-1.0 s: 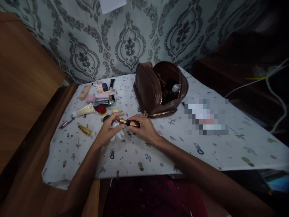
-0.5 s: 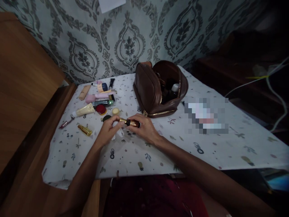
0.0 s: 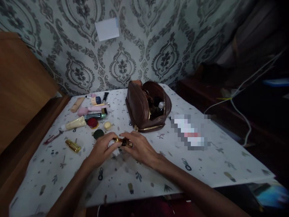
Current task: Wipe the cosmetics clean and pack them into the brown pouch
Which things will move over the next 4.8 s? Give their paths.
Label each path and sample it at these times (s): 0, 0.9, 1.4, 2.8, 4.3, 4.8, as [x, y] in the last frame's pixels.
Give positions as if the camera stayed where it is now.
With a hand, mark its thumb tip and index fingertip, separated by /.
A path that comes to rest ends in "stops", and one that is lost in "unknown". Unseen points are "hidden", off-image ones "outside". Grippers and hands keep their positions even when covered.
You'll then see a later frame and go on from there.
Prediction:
gold and dark cosmetic bottle: [123, 142] [175, 102] [165, 104] [157, 113] hidden hidden
left hand: [120, 141]/[118, 143] [151, 134]/[155, 123] [151, 131]/[157, 120] [152, 131]/[156, 121] [141, 128]/[151, 120] [142, 128]/[150, 120]
right hand: [123, 146]/[120, 141] [172, 106]/[176, 93] [162, 110]/[162, 97] [161, 118]/[161, 117] [157, 99]/[157, 102] [149, 103]/[145, 106]

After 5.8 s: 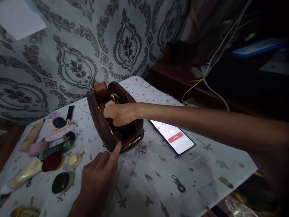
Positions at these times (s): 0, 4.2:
brown leather pouch: [115, 118] [132, 116]

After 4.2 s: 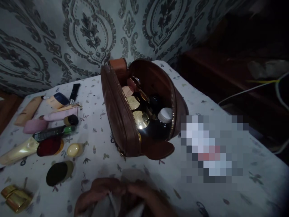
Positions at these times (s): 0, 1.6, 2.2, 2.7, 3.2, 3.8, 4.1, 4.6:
white wipe: hidden hidden hidden hidden hidden outside outside [98, 203]
tube with pink cap: hidden [208, 132] [165, 137] [156, 135] [160, 133] stops
brown leather pouch: [142, 108] [143, 107] [140, 108] [139, 108] [138, 109] [138, 112] stops

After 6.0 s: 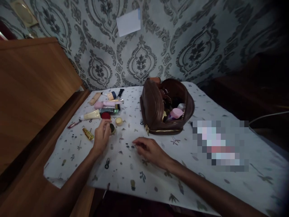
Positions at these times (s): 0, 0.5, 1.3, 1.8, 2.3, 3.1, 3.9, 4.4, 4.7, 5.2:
jar with dark green lid: [112, 128] [112, 128] [112, 128] [112, 128] [112, 128] [117, 131] [131, 138] [126, 141] [127, 136] [129, 134]
left hand: [108, 123]/[111, 123] [115, 130]/[112, 123] [114, 116]/[112, 114] [152, 101]/[157, 95] [124, 105]/[122, 107] [121, 130]/[122, 128] [130, 136]/[135, 127] [123, 126]/[127, 126] [124, 128]/[129, 127] [120, 127]/[126, 124]
right hand: [136, 146]/[132, 145] [126, 141]/[122, 135] [127, 143]/[122, 138] [127, 144]/[122, 141] [127, 144]/[122, 142] [123, 143]/[121, 129] [126, 145]/[125, 139] [120, 146]/[123, 132] [122, 141]/[124, 128] [124, 140]/[129, 127]

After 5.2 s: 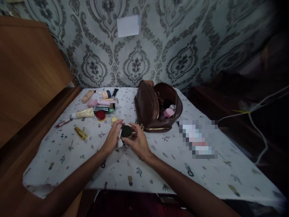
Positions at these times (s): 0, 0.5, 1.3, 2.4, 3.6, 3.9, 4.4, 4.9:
white wipe: [120, 140] [125, 138] hidden [117, 145] [130, 138] [121, 132] [117, 144] [116, 145]
jar with dark green lid: [127, 132] [129, 132] [130, 139] [125, 135] [134, 137] [124, 139] [127, 133] [124, 133]
left hand: [120, 125]/[124, 122] [126, 134]/[131, 125] [125, 137]/[134, 128] [122, 124]/[128, 130] [128, 136]/[135, 129] [122, 125]/[127, 124] [124, 125]/[128, 132] [119, 121]/[128, 135]
right hand: [122, 137]/[127, 125] [124, 138]/[124, 125] [122, 143]/[122, 138] [120, 141]/[123, 127] [126, 140]/[124, 131] [118, 147]/[121, 134] [122, 139]/[124, 124] [122, 140]/[124, 127]

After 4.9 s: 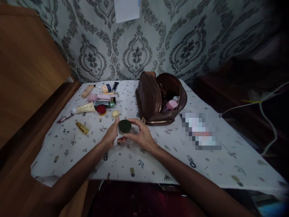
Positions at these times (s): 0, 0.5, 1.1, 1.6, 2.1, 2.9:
white wipe: [117, 138] [124, 141] hidden hidden hidden hidden
jar with dark green lid: [125, 127] [132, 129] [188, 87] [170, 97] [164, 104] hidden
brown leather pouch: [161, 98] [161, 98] [164, 98] [165, 96] stops
left hand: [119, 115]/[129, 129] [129, 122]/[131, 124] [161, 105]/[164, 97] [156, 104]/[162, 97] [156, 104]/[163, 97] [155, 113]/[163, 106]
right hand: [123, 134]/[125, 121] [128, 136]/[127, 121] [185, 91]/[187, 81] [170, 102]/[168, 95] [165, 108]/[164, 105] [176, 110]/[171, 110]

